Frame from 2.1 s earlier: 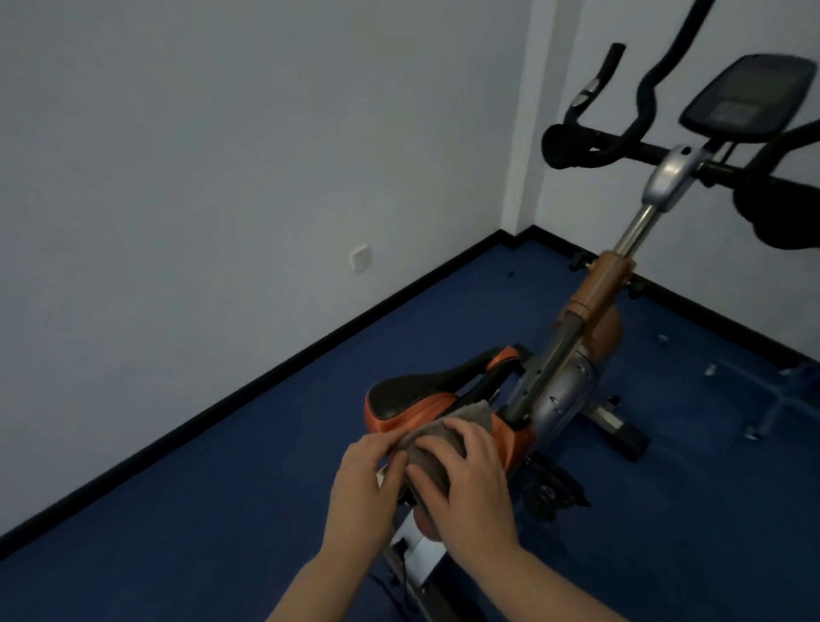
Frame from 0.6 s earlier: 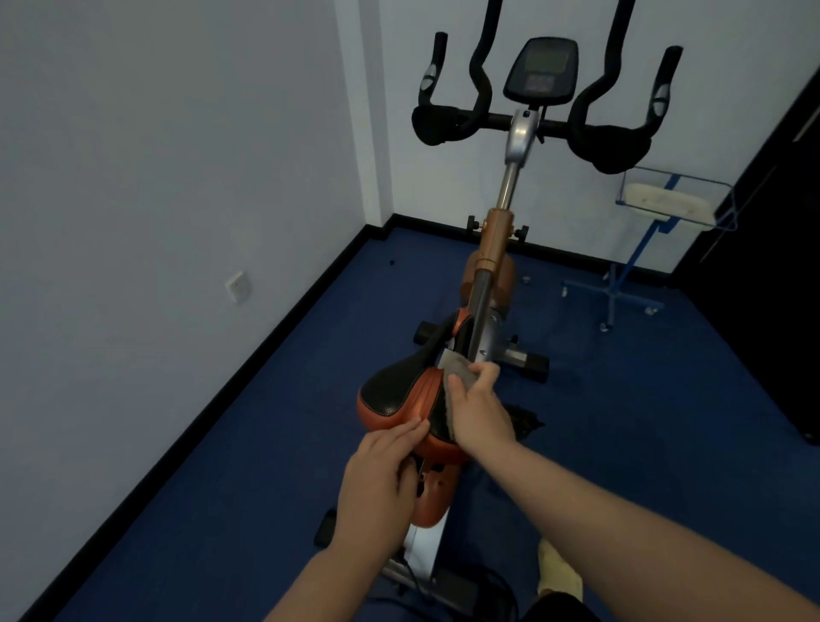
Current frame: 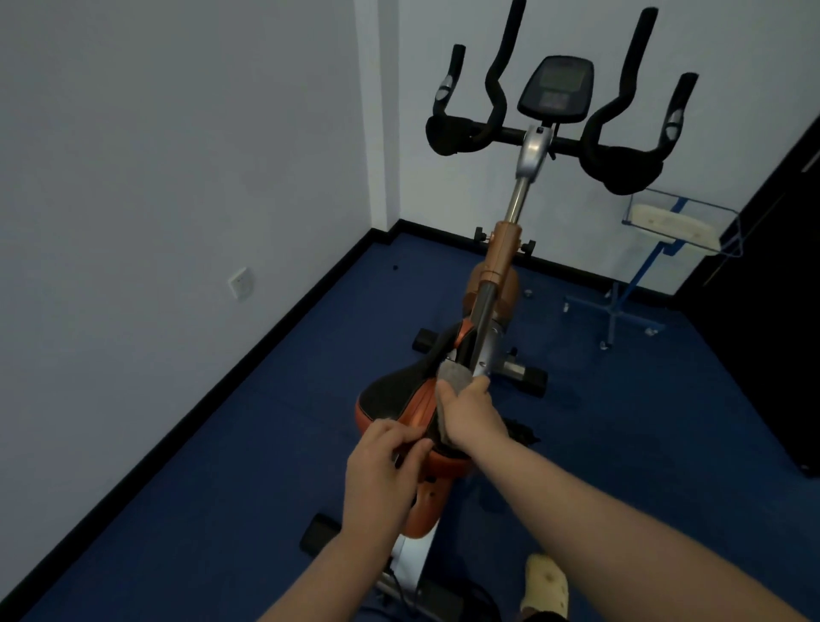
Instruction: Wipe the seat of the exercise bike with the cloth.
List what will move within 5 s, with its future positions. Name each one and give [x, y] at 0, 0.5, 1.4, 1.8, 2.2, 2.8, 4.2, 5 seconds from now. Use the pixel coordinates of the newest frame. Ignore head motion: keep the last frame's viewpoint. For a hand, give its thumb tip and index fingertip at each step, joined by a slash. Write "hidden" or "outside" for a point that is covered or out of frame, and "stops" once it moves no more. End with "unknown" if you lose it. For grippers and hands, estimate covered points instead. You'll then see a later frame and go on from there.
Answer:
gray cloth: [455, 387] [446, 409] [461, 318] [436, 334] [443, 335] [423, 351] [372, 402] [353, 410]
left hand: [429, 444]/[430, 435] [419, 456]/[414, 454] [438, 397]/[406, 430] [437, 401]/[398, 430] [436, 405]/[398, 431] [436, 400]/[392, 430] [440, 421]/[410, 428] [449, 422]/[413, 428]
right hand: [449, 377]/[473, 380] [427, 407]/[472, 379] [455, 315]/[462, 313] [426, 322]/[438, 342] [417, 337]/[426, 348] [412, 356]/[397, 358] [371, 402]/[340, 397] [361, 408]/[336, 405]

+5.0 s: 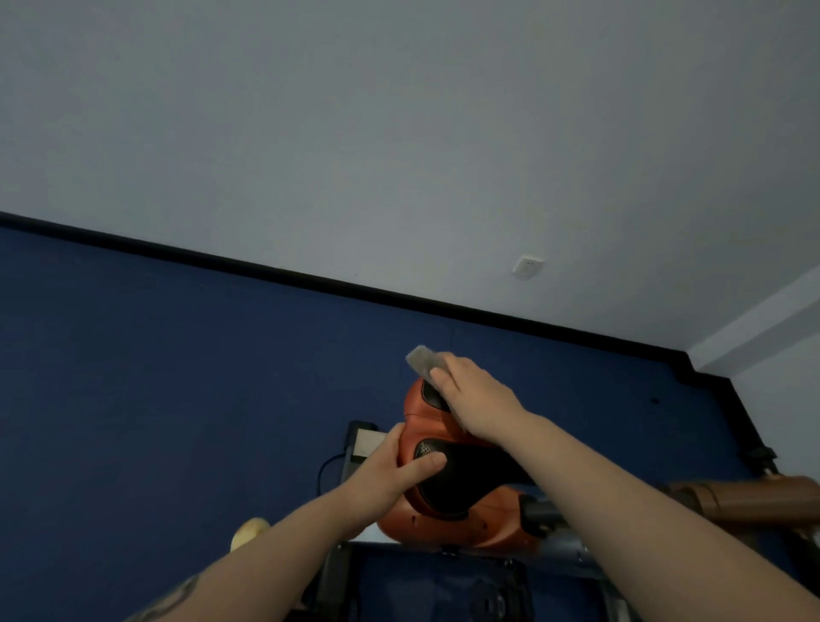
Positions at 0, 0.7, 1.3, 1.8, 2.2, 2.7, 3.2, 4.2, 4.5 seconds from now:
gray cloth: [430, 367] [401, 393] [406, 391] [411, 386] [435, 378] [431, 389] [465, 393] [477, 436] [479, 439]
left hand: [450, 457]/[438, 430] [447, 460]/[447, 446] [446, 460]/[445, 449] [448, 462]/[433, 426] [443, 463]/[409, 385] [449, 466]/[416, 393] [432, 469]/[426, 385] [468, 393]/[493, 388] [467, 393]/[492, 387]
right hand: [433, 370]/[431, 353] [388, 380]/[397, 397] [396, 385]/[396, 384] [408, 381]/[403, 368] [422, 373]/[426, 351] [428, 386]/[419, 360] [473, 390]/[471, 364] [461, 433]/[517, 429] [466, 428]/[516, 437]

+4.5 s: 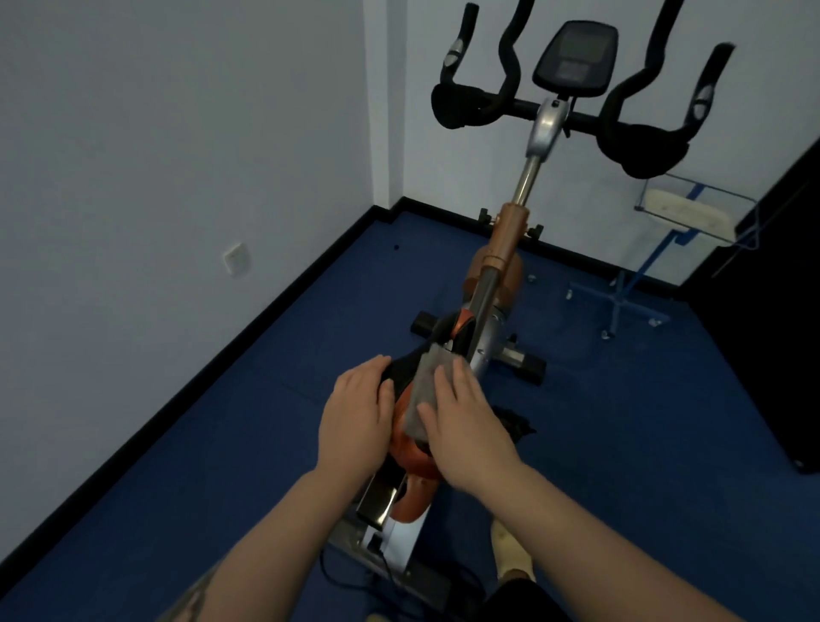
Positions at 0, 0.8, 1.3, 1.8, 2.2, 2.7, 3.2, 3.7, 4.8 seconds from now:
gray cloth: [433, 389] [443, 390] [438, 392] [442, 396] [454, 387] [461, 326] [447, 334] [431, 347] [393, 370]
left hand: [387, 379]/[388, 354] [384, 382]/[389, 359] [383, 359]/[391, 359] [384, 352]/[388, 359] [379, 354]/[390, 358] [372, 359]/[384, 358] [379, 368]/[382, 359] [377, 390]/[353, 373] [393, 435]/[348, 428]
right hand: [423, 395]/[442, 357] [433, 398]/[467, 361] [413, 398]/[471, 367] [430, 395]/[470, 362] [445, 378]/[460, 363] [449, 321]/[480, 319] [433, 328]/[415, 329] [424, 341]/[423, 344] [385, 367]/[353, 355]

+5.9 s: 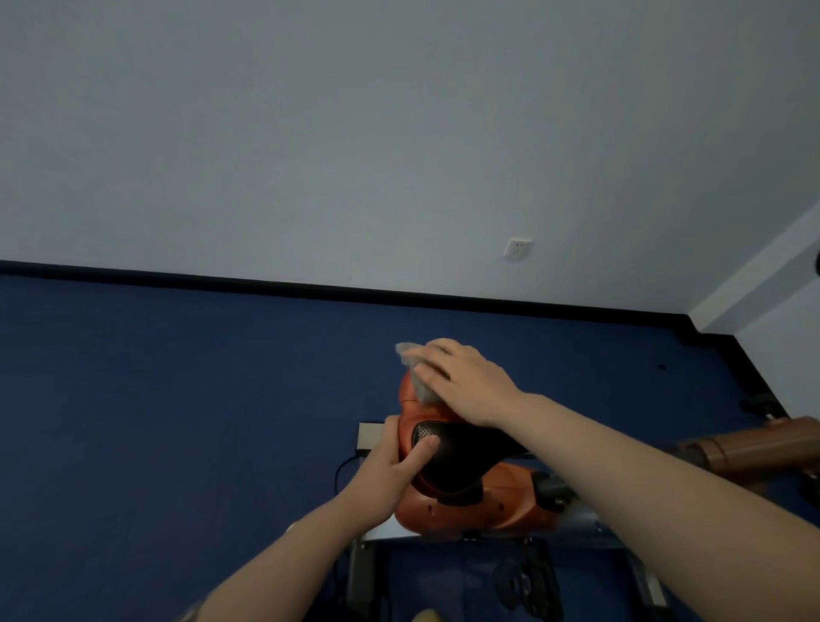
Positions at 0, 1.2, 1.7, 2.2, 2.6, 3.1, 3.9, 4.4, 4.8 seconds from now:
gray cloth: [425, 372] [412, 369] [476, 386] [467, 374] [474, 378] [432, 357] [494, 386] [467, 372] [525, 398]
left hand: [438, 437]/[429, 421] [436, 433]/[432, 429] [442, 438]/[406, 363] [419, 415]/[419, 362] [410, 384]/[423, 357] [400, 364]/[409, 354] [418, 358]/[426, 351] [445, 367]/[445, 364] [487, 364]/[492, 366]
right hand: [414, 365]/[406, 353] [397, 349]/[392, 368] [477, 372]/[477, 355] [460, 360]/[459, 354] [469, 367]/[471, 350] [431, 367]/[433, 340] [486, 363]/[484, 368] [467, 373]/[470, 358] [512, 387]/[513, 379]

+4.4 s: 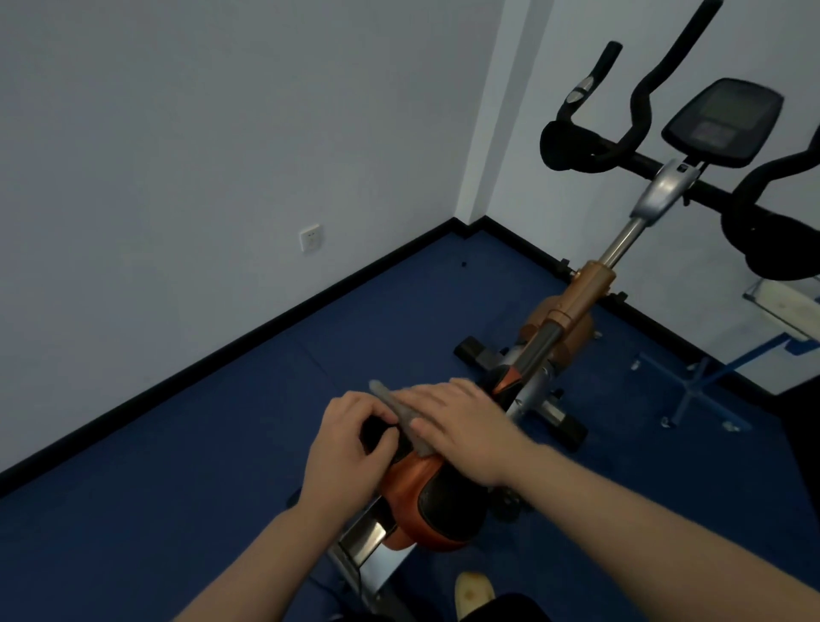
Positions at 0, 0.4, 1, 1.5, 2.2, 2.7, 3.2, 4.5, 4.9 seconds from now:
gray cloth: [410, 413] [465, 393] [498, 383] [498, 397] [477, 397] [472, 381] [446, 410] [475, 435] [485, 410]
left hand: [400, 431]/[397, 427] [423, 394]/[432, 393] [420, 398]/[429, 401] [421, 401]/[429, 404] [420, 398]/[427, 400] [414, 399]/[422, 400] [414, 394]/[419, 399] [412, 397]/[418, 401] [402, 396]/[415, 399]
right hand: [415, 416]/[398, 395] [453, 394]/[442, 383] [485, 395]/[486, 375] [475, 409]/[507, 378] [476, 392]/[454, 366] [469, 357]/[479, 377] [437, 388]/[438, 403] [465, 423]/[508, 411] [469, 409]/[521, 408]

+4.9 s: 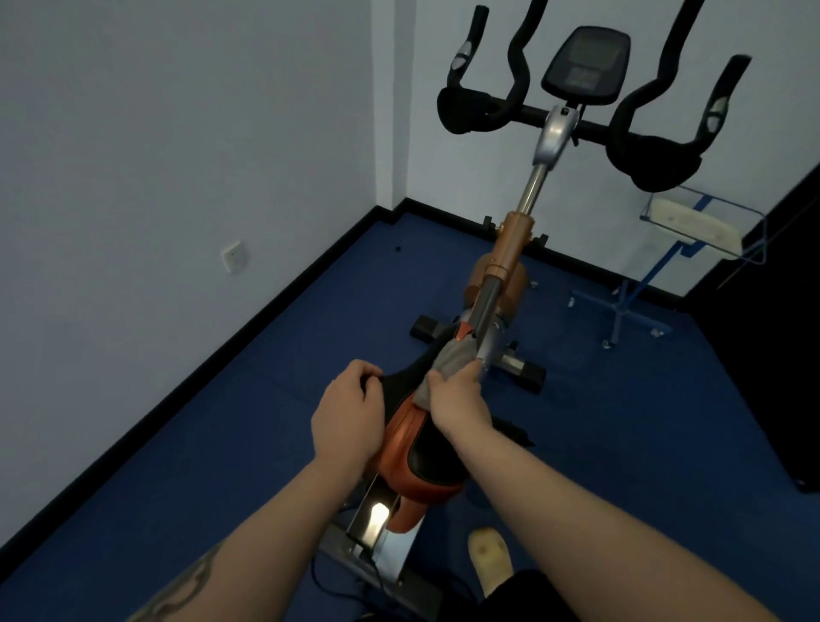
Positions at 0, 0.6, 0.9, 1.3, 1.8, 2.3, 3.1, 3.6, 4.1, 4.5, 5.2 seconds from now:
gray cloth: [448, 367] [431, 437] [435, 432] [431, 441] [430, 431] [453, 408] [449, 327] [418, 361] [408, 386] [348, 412] [346, 406]
left hand: [368, 374]/[382, 374] [368, 375]/[382, 374] [367, 375]/[380, 375] [367, 375]/[381, 374] [367, 374]/[381, 374] [368, 376]/[382, 375] [360, 378]/[374, 375] [356, 401]/[349, 383] [384, 431]/[336, 417] [423, 430]/[379, 436] [446, 441]/[407, 436]
right hand: [435, 369]/[480, 356] [418, 436]/[469, 390] [420, 431]/[468, 391] [408, 453]/[469, 395] [413, 427]/[464, 380] [451, 400]/[455, 388] [443, 324]/[464, 304] [409, 355]/[409, 351] [409, 388]/[371, 374] [338, 411]/[312, 406] [349, 413]/[321, 413]

